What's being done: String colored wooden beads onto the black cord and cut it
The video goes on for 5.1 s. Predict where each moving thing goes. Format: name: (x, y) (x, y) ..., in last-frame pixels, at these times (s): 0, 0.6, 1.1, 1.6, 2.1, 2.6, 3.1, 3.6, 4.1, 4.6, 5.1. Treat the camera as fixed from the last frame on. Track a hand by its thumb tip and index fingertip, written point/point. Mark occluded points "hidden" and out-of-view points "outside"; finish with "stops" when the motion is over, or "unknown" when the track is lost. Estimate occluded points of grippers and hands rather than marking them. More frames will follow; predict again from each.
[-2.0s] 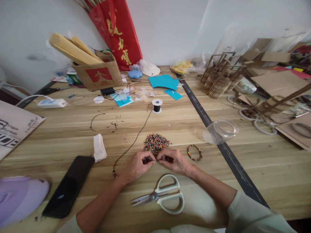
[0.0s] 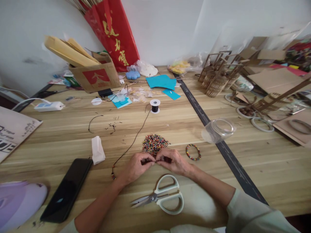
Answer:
right hand: (157, 163)/(157, 163) (156, 163)/(158, 164) (158, 162)/(157, 164) (158, 162)/(158, 164) (158, 163)/(159, 164) (157, 164)/(157, 167) (157, 164)/(157, 168) (160, 154)/(161, 158) (164, 148)/(164, 150) (160, 158)/(160, 159) (160, 154)/(160, 157)

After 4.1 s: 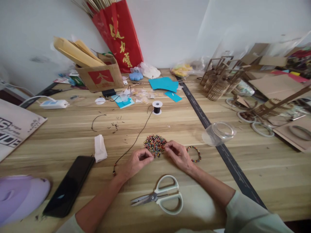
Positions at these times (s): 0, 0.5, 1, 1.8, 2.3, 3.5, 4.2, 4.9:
left hand: (153, 158)/(152, 160) (154, 159)/(153, 161) (154, 158)/(155, 159) (149, 152)/(147, 155) (148, 151)/(146, 154) (153, 159)/(152, 161) stops
right hand: (166, 148)/(165, 151) (161, 158)/(161, 159) (161, 154)/(160, 157) (162, 148)/(163, 151) (156, 154)/(154, 154) (157, 158)/(156, 159) stops

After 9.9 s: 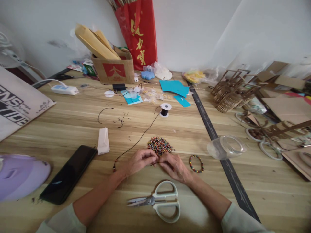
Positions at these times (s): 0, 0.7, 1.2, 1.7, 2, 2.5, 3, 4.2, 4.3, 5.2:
left hand: (156, 159)/(157, 162) (156, 158)/(153, 160) (155, 154)/(152, 156) (155, 155)/(152, 156) (156, 156)/(152, 158) (157, 157)/(155, 156) (158, 158)/(155, 159) (156, 160)/(155, 161) stops
right hand: (161, 165)/(160, 166) (162, 159)/(159, 159) (155, 161)/(155, 160) (156, 159)/(155, 159) (158, 159)/(155, 159) (160, 159)/(156, 156) (161, 160)/(158, 159) (160, 161)/(159, 161) stops

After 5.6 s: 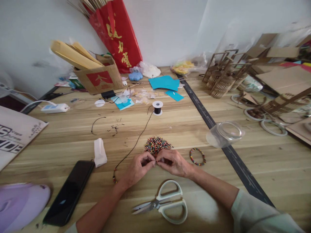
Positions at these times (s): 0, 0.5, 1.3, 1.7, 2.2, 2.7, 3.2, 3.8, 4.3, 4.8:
left hand: (155, 163)/(154, 165) (155, 163)/(154, 165) (155, 163)/(154, 165) (155, 163)/(155, 164) (155, 163)/(155, 164) (156, 163)/(155, 164) (156, 165)/(155, 163) (146, 154)/(149, 156) (123, 151)/(129, 156) (152, 174)/(152, 178)
right hand: (157, 163)/(157, 165) (157, 163)/(157, 164) (157, 164)/(158, 166) (157, 163)/(158, 164) (157, 163)/(158, 164) (157, 164)/(157, 165) (157, 164)/(158, 165) (160, 166)/(159, 167) (160, 167)/(159, 168) (161, 170)/(160, 171)

